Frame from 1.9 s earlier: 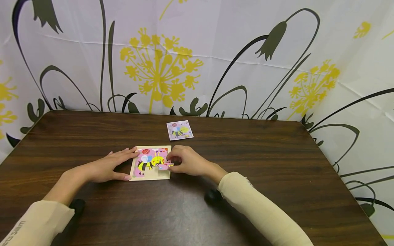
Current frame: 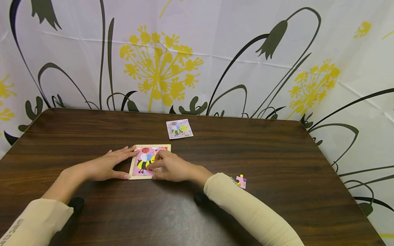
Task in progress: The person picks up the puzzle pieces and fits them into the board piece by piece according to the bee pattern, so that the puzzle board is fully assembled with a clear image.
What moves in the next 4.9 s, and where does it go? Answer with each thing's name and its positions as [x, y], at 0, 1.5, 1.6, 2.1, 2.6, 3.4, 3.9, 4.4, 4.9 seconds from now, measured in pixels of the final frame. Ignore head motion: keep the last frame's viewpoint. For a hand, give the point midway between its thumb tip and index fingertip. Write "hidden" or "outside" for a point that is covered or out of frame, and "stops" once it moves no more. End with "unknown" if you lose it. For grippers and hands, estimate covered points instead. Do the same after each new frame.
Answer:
right hand: [144, 173] [151, 178] [151, 179] [154, 179] [180, 170] [230, 176] [234, 183] stops

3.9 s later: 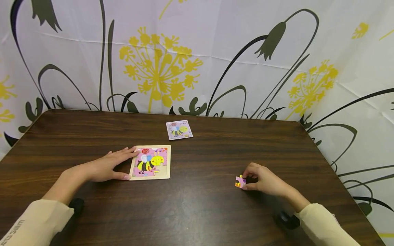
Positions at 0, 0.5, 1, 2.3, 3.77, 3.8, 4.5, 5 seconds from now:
pink corner puzzle piece with orange patch: [240, 182] [240, 182] [240, 181] [238, 179] [190, 174] [188, 174] [167, 171] [160, 172]
right hand: [234, 183] [234, 183] [234, 183] [232, 180] [187, 174] [186, 174] [164, 171] [158, 170]

